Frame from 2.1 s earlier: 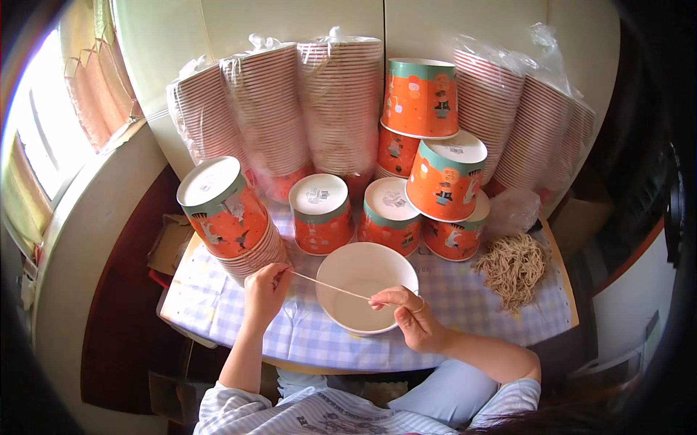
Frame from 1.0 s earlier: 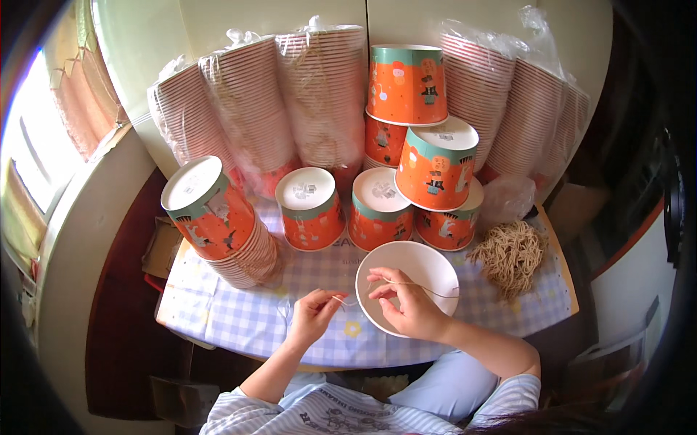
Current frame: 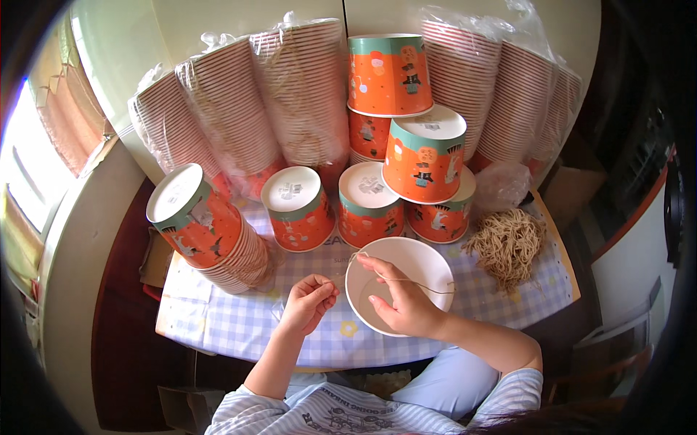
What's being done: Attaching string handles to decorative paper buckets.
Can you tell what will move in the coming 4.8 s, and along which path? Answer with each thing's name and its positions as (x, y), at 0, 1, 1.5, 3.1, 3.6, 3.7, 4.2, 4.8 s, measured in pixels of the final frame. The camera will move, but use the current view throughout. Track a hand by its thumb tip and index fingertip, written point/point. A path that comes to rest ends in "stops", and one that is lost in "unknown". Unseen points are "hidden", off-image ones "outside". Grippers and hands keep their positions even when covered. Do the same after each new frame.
orange and teal paper bucket: (400, 286) (399, 286) (399, 286) (419, 281) stops
piece of tan twine: (376, 272) (377, 275) (387, 276) (382, 271) (387, 275) (386, 272) (391, 258) (407, 266)
left hand: (328, 284)/(329, 286) (330, 287)/(336, 285) (332, 282)/(337, 280) (379, 303)/(366, 290) (376, 304)/(363, 293) (371, 302)/(359, 291) (356, 298)/(352, 281) (381, 294)/(381, 274)
right hand: (373, 299)/(364, 258) (371, 302)/(362, 259) (367, 303)/(364, 259) (390, 302)/(379, 267) (386, 300)/(376, 275) (387, 297)/(379, 272) (391, 286)/(386, 262) (401, 290)/(392, 257)

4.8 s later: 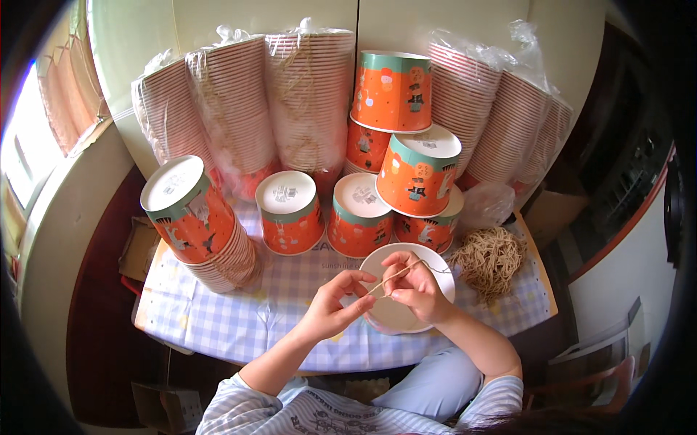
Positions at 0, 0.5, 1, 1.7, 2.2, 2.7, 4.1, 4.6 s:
piece of tan twine: (399, 273) (397, 262) (398, 255) (397, 252) (391, 279) stops
left hand: (373, 299)/(373, 279) (366, 285)/(368, 274) (374, 291)/(370, 284) (354, 282)/(353, 275) (365, 283)/(368, 275) (366, 279)/(367, 270) (356, 282)/(359, 273) (367, 280)/(368, 278)
right hand: (393, 295)/(385, 264) (397, 280)/(394, 248) (393, 275)/(392, 240) (385, 276)/(376, 253) (380, 282)/(385, 259) (374, 281)/(371, 276) stops

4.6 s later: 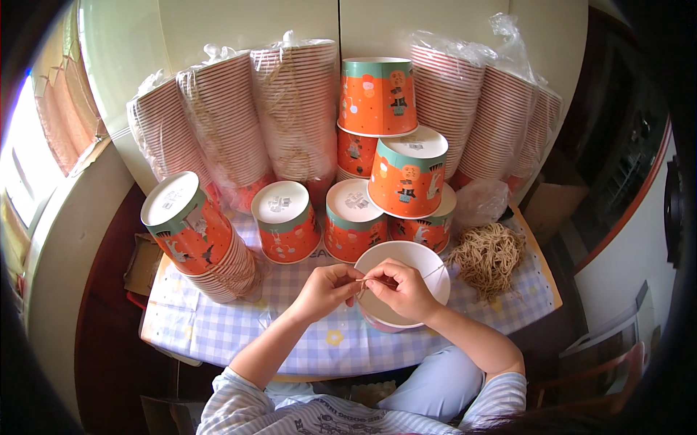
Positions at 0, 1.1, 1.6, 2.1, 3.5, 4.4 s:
right hand: (370, 283)/(368, 282) (369, 290)/(366, 286) (368, 294)/(365, 288) (370, 297)/(361, 289) (370, 295)/(364, 290) (371, 286)/(365, 281)

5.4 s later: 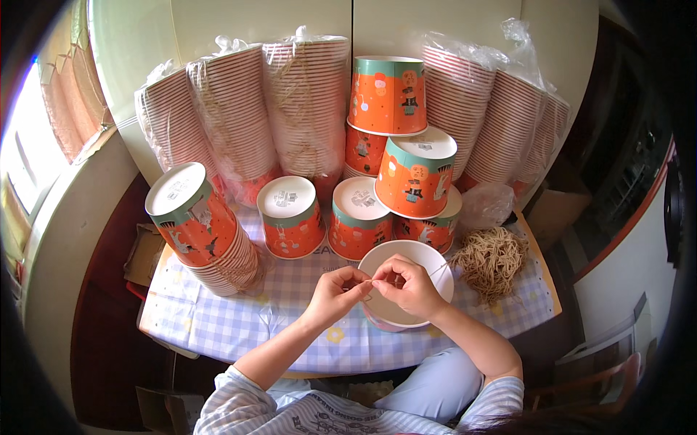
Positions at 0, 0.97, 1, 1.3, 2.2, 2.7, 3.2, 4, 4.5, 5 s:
left hand: (369, 284)/(370, 282) (370, 288)/(372, 290) (370, 288)/(372, 291) (369, 289)/(371, 293) (367, 292)/(367, 290) (355, 283)/(355, 282) (345, 277)/(343, 274) (365, 286)/(366, 284) (364, 285)/(362, 281) (364, 282)/(365, 276)

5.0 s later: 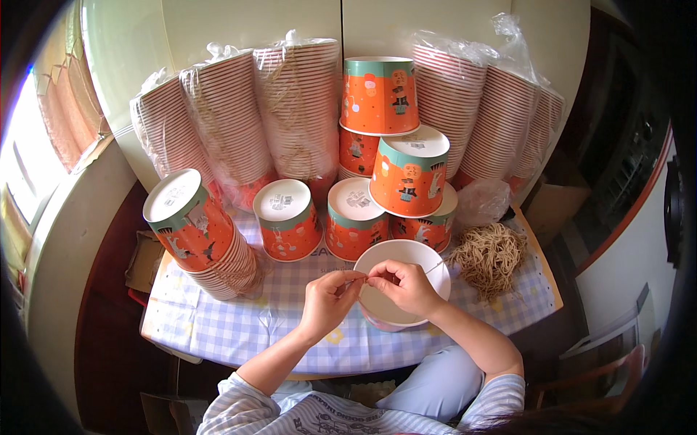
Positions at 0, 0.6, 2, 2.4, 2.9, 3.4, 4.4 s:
piece of tan twine: (386, 279) (385, 281) (384, 284) (384, 284) (390, 265) (394, 313) (405, 326)
left hand: (360, 283)/(361, 276) (355, 278)/(355, 275) (359, 294)/(361, 281) (358, 292)/(356, 287) (341, 296)/(336, 292) (348, 315)/(340, 311) (366, 329)/(361, 324)
right hand: (371, 281)/(370, 278) (370, 283)/(369, 280) (369, 288)/(369, 284) (370, 288)/(371, 271) (395, 262)/(404, 252) (372, 340)/(368, 318) (379, 352)/(378, 348)

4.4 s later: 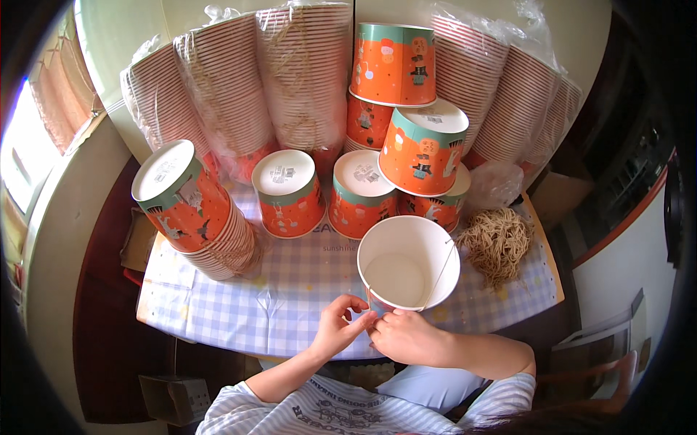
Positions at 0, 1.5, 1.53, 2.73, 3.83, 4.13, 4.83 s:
orange and teal paper bucket: (408, 266) (410, 266) (410, 267) (412, 267) (284, 313) (204, 232) (154, 159)
piece of tan twine: (412, 312) (413, 312) (413, 312) (412, 315) (316, 280) (203, 179) hidden
left hand: (371, 313)/(366, 308) (367, 309)/(363, 307) (367, 309)/(362, 307) (361, 276)/(358, 274) (238, 249)/(243, 248) (142, 179)/(151, 182) (155, 219)/(122, 146)
right hand: (383, 338)/(383, 334) (379, 335)/(379, 334) (379, 335)/(378, 334) (389, 346)/(380, 345) (386, 340)/(368, 332) (274, 261)/(255, 194) (197, 111)/(194, 117)

